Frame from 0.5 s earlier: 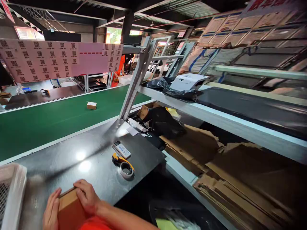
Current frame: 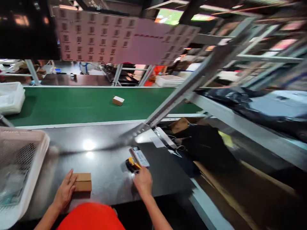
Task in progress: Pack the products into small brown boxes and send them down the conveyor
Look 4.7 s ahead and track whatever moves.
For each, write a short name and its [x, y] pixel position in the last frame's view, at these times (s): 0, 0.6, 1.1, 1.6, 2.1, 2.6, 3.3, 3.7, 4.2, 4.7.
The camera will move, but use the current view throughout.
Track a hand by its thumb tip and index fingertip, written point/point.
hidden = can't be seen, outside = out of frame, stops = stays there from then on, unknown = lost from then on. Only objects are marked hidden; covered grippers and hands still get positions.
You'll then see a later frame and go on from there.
small brown cardboard box: [82, 183] [84, 189] [78, 194] [78, 195] [79, 196] [78, 195] [81, 193] [79, 193] [81, 190] [83, 193]
yellow tape dispenser: [134, 168] [79, 185] [74, 188] [75, 188] [75, 186] [73, 185] [72, 186] [70, 187] [79, 187] [82, 185]
left hand: [72, 184]/[77, 175] [75, 187]/[79, 176] [67, 183]/[73, 183] unknown
right hand: [135, 172]/[134, 168] [98, 185]/[88, 176] [97, 183]/[84, 180] [98, 187]/[84, 181] [99, 189]/[84, 181] [95, 187]/[82, 178] [93, 187]/[82, 178] [91, 187]/[81, 177] [103, 191]/[90, 179] [99, 190]/[88, 180]

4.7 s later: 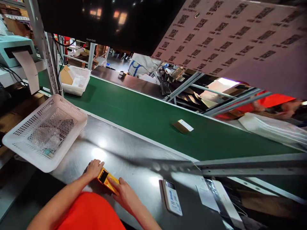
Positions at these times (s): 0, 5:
small brown cardboard box: [97, 183] [121, 179]
yellow tape dispenser: [108, 180] [175, 201]
clear bubble wrap pouch: [47, 137] [87, 165]
small white and teal product packet: [49, 150] [98, 171]
left hand: [103, 163]/[102, 163] [94, 150]/[88, 150]
right hand: [116, 193]/[107, 176] [95, 174]/[93, 159]

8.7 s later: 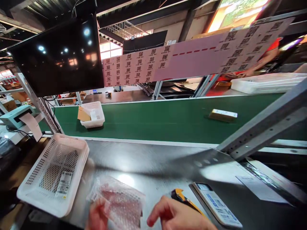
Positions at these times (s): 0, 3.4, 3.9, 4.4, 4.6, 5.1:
clear bubble wrap pouch: [118, 201] [126, 196] [118, 199] [122, 202] [126, 203] [130, 209]
left hand: [105, 200]/[106, 199] [116, 194]/[113, 189] [114, 200]/[114, 189] [114, 197]/[114, 193] [116, 197]/[115, 197] [125, 204]/[126, 206]
right hand: [147, 213]/[148, 215] [115, 189]/[116, 188] [121, 200]/[121, 200] unknown

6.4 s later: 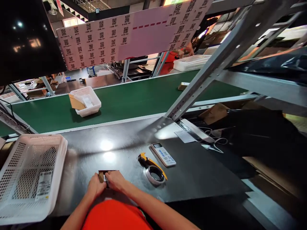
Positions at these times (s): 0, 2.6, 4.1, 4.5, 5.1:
clear bubble wrap pouch: [105, 178] hidden hidden hidden [112, 182]
left hand: [102, 182]/[101, 179] [100, 183]/[100, 176] [107, 194]/[111, 191] [108, 194]/[111, 190] [116, 198]/[111, 187]
right hand: [108, 181]/[106, 179] [104, 180]/[104, 180] [111, 180]/[110, 178] [109, 180]/[109, 178] [119, 194]/[114, 187]

